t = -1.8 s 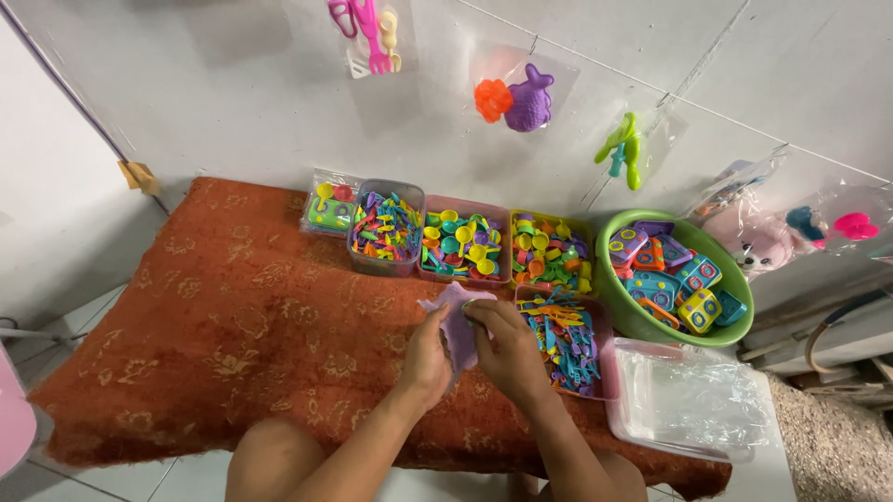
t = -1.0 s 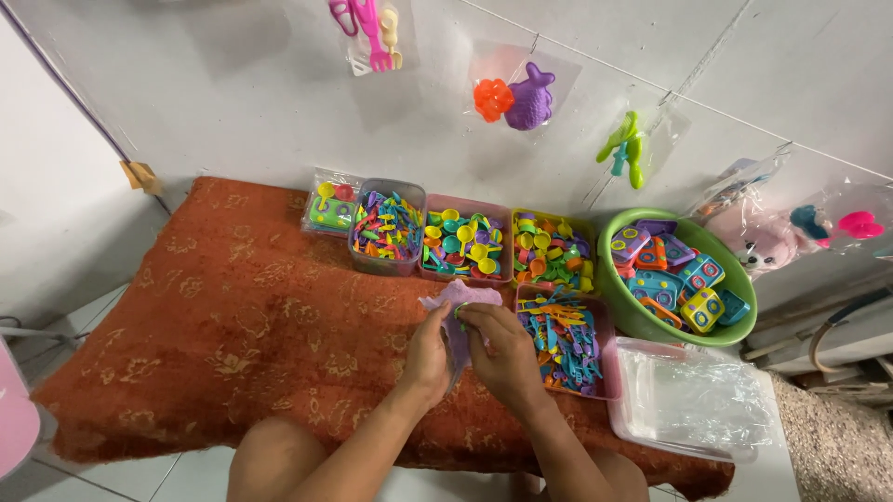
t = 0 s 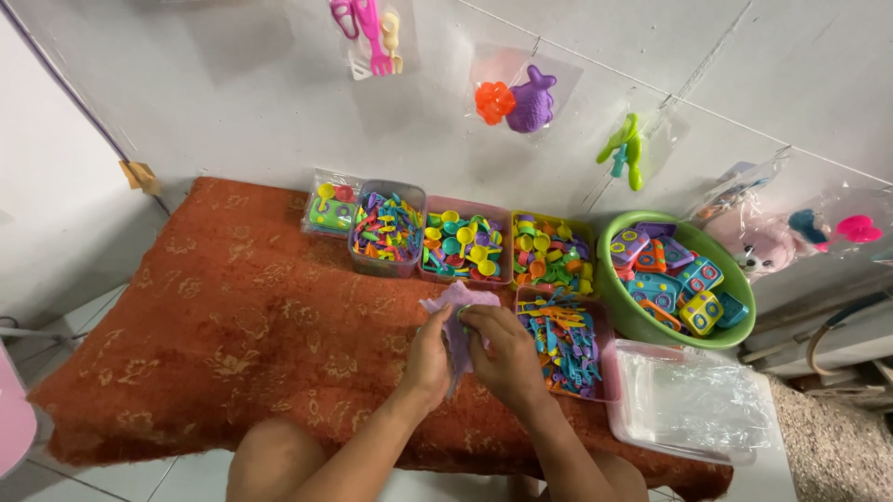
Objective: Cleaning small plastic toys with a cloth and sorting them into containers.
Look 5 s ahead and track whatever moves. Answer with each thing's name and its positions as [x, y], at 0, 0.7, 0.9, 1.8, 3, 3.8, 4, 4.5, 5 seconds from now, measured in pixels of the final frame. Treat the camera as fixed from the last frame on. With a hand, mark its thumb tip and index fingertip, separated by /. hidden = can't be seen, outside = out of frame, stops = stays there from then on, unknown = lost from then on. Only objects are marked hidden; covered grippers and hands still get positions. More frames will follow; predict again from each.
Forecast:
purple cloth: [456, 321] [457, 322] [459, 322] [456, 322] [430, 310] [410, 297] [403, 299] [391, 282] [412, 288]
small green toy piece: [462, 312] hidden hidden hidden [479, 321] [447, 336] [436, 342] [436, 342] hidden
left hand: [448, 303]/[465, 303] [447, 301]/[469, 303] [448, 302]/[471, 302] [446, 305]/[466, 304] [415, 294]/[429, 293] [370, 280]/[393, 268] [357, 272]/[378, 265] [364, 270]/[375, 263] [371, 268]/[393, 261]
right hand: [473, 325]/[461, 317] [475, 321]/[463, 315] [476, 322]/[464, 316] [473, 327]/[460, 321] [476, 327]/[482, 318] [451, 422]/[448, 366] unknown

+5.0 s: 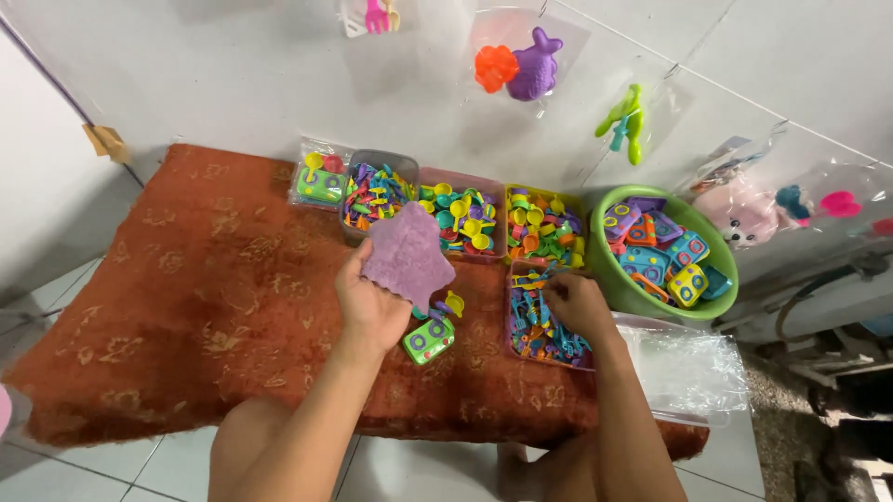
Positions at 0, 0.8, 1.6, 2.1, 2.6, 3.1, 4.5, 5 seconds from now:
purple cloth: [407, 257] [438, 265] [448, 273] [449, 279] [477, 300] [449, 282] stops
orange toy utensil set: hidden hidden hidden [573, 272] [522, 275] [464, 276] [467, 284] [467, 295]
left hand: [365, 236]/[387, 228] [392, 240]/[418, 234] [402, 245]/[424, 241] [407, 246]/[428, 241] [462, 259]/[475, 264] [452, 276]/[447, 269] [472, 284]/[464, 268] [470, 278]/[460, 281]
right hand: [546, 298]/[547, 291] [552, 330]/[562, 334] [546, 303]/[549, 277] [580, 278]/[580, 273] [522, 271]/[519, 263] [477, 289]/[489, 266] [481, 290]/[486, 269] [485, 291]/[487, 274]

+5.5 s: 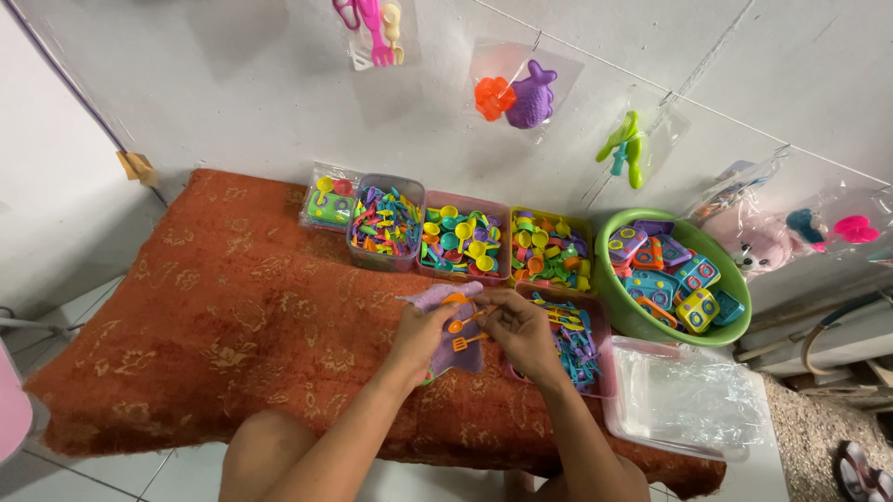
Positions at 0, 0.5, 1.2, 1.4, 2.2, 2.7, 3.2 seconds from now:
purple cloth: [452, 323] [438, 307] [449, 316] [449, 314] [449, 322] stops
left hand: [459, 302]/[457, 304] [467, 300]/[464, 292] [413, 277]/[442, 287] [421, 284]/[436, 290] [456, 310]/[453, 295] stops

